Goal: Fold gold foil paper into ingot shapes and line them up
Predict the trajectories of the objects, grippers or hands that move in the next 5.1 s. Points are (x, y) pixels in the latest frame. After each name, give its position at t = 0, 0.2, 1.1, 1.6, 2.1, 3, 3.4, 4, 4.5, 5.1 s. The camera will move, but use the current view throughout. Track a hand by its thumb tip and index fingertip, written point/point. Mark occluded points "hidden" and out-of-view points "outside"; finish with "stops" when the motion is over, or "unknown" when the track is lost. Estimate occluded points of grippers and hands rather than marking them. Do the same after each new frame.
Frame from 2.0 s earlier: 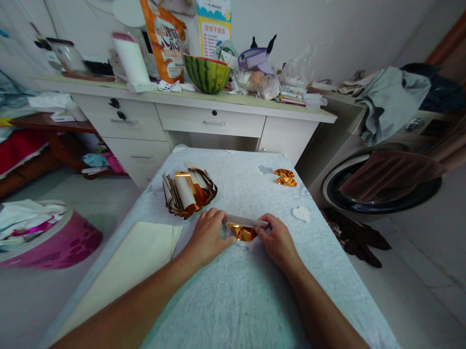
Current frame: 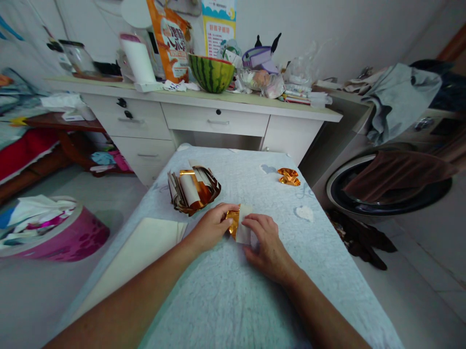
left hand: (232, 220)/(241, 210) (234, 219)/(242, 209) (232, 231)/(241, 226) (231, 236)/(242, 222) (231, 238)/(243, 219) (236, 239)/(241, 225) (236, 241)/(232, 238) (236, 240)/(234, 237) (237, 244)/(234, 237) (235, 241)/(233, 238)
right hand: (251, 247)/(241, 225) (259, 248)/(241, 227) (243, 235)/(237, 239) (240, 232)/(238, 235) (239, 234)/(239, 235) (240, 233)/(240, 233) (242, 232)/(240, 233) (240, 235)/(237, 233) (239, 233)/(239, 231) (239, 233)/(239, 230)

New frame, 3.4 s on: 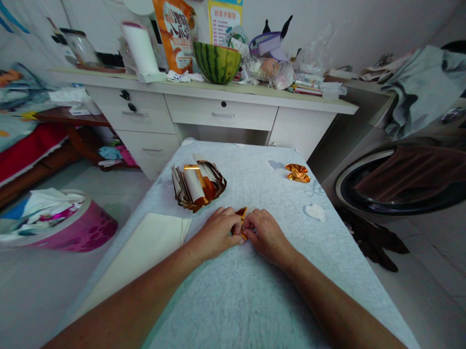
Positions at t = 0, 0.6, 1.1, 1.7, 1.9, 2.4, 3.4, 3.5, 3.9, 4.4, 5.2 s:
gold foil paper sheet: (241, 223) (239, 222) (239, 224) (239, 223) (240, 223) (241, 223) (247, 229) (248, 229) (251, 231) stops
left hand: (242, 239)/(238, 236) (242, 239)/(240, 235) (243, 243)/(240, 236) (241, 239)/(239, 236) (240, 239)/(239, 236) (240, 239)/(240, 235) (240, 239)/(241, 236) (239, 239)/(241, 236) (236, 235)/(244, 234) (235, 233)/(244, 233) (241, 233)/(243, 231)
right hand: (248, 230)/(246, 231) (246, 233)/(244, 231) (246, 231)/(245, 228) (245, 231)/(245, 228) (245, 233)/(245, 228) (245, 234)/(251, 221) (253, 215)/(245, 214) (254, 215)/(248, 217) (262, 219)/(256, 221) (259, 223)/(255, 220) (260, 224)/(257, 222)

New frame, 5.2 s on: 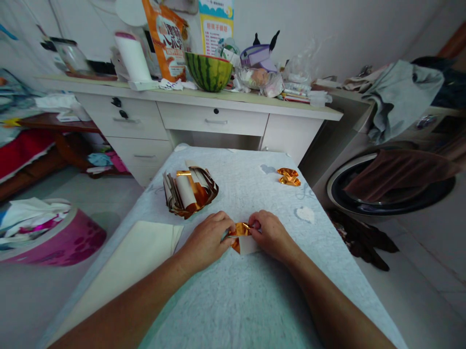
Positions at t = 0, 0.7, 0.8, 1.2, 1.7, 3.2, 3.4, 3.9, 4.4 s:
left hand: (233, 238)/(234, 236) (229, 230)/(232, 227) (228, 230)/(233, 223) (225, 223)/(239, 216) (232, 224)/(239, 220) (240, 247)/(242, 247) (239, 240)/(241, 245) (235, 238)/(236, 242) (236, 237)/(236, 241)
right hand: (252, 229)/(249, 226) (253, 226)/(250, 218) (253, 225)/(250, 216) (255, 225)/(251, 218) (248, 227)/(236, 221) (250, 236)/(239, 230) stops

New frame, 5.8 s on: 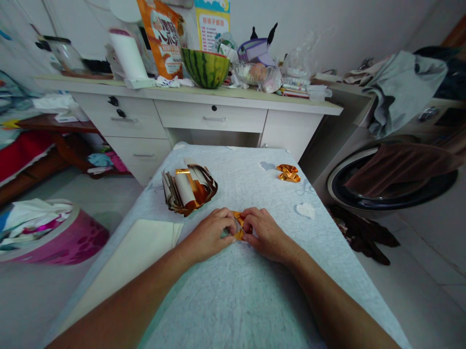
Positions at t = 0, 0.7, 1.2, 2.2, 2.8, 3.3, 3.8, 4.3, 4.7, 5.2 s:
left hand: (233, 238)/(236, 239) (232, 235)/(234, 238) (232, 235)/(234, 238) (230, 235)/(236, 235) (228, 236)/(236, 236) (229, 235)/(236, 236) (218, 235)/(232, 224) (223, 224)/(230, 222) (227, 227)/(231, 230) (229, 228)/(232, 230)
right hand: (245, 236)/(247, 235) (244, 237)/(246, 235) (240, 237)/(245, 234) (240, 237)/(243, 231) (254, 235)/(241, 220) (262, 232)/(259, 230) (247, 246)/(249, 235) (255, 234)/(248, 231) (253, 235)/(252, 225) (254, 232)/(250, 234)

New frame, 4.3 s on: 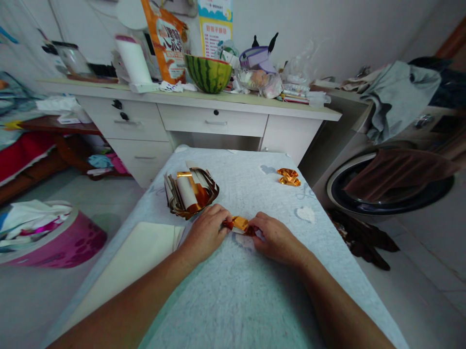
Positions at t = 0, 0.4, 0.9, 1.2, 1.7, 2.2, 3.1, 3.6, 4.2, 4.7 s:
left hand: (224, 227)/(231, 226) (228, 231)/(232, 233) (230, 231)/(233, 234) (232, 228)/(231, 233) (230, 227)/(227, 232) (227, 230)/(227, 230) (232, 223)/(235, 219) (232, 224)/(233, 224) (228, 232)/(232, 223) (226, 232)/(234, 233)
right hand: (256, 237)/(249, 235) (254, 239)/(253, 229) (255, 235)/(251, 238) (252, 229)/(250, 235) (252, 228)/(255, 235) (251, 230)/(255, 232) (253, 225)/(257, 231) (258, 224)/(256, 228) (258, 226)/(254, 225) (244, 227)/(248, 230)

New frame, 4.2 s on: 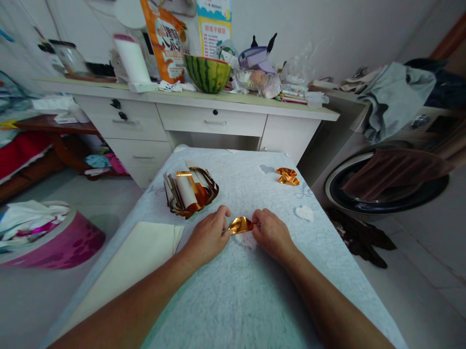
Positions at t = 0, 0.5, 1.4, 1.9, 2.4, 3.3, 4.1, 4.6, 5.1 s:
left hand: (228, 231)/(232, 222) (226, 231)/(234, 232) (226, 231)/(240, 225) (227, 230)/(239, 224) (229, 229)/(239, 225) (231, 219)/(238, 219) (226, 219)/(233, 216) (226, 220)/(234, 218) (226, 225)/(234, 225)
right hand: (258, 225)/(253, 224) (243, 226)/(248, 228) (249, 225)/(254, 214) (258, 224)/(254, 212) (256, 226)/(251, 218) (254, 220)/(249, 218) (250, 221)/(245, 219) (250, 225)/(245, 222) (256, 227)/(247, 220)

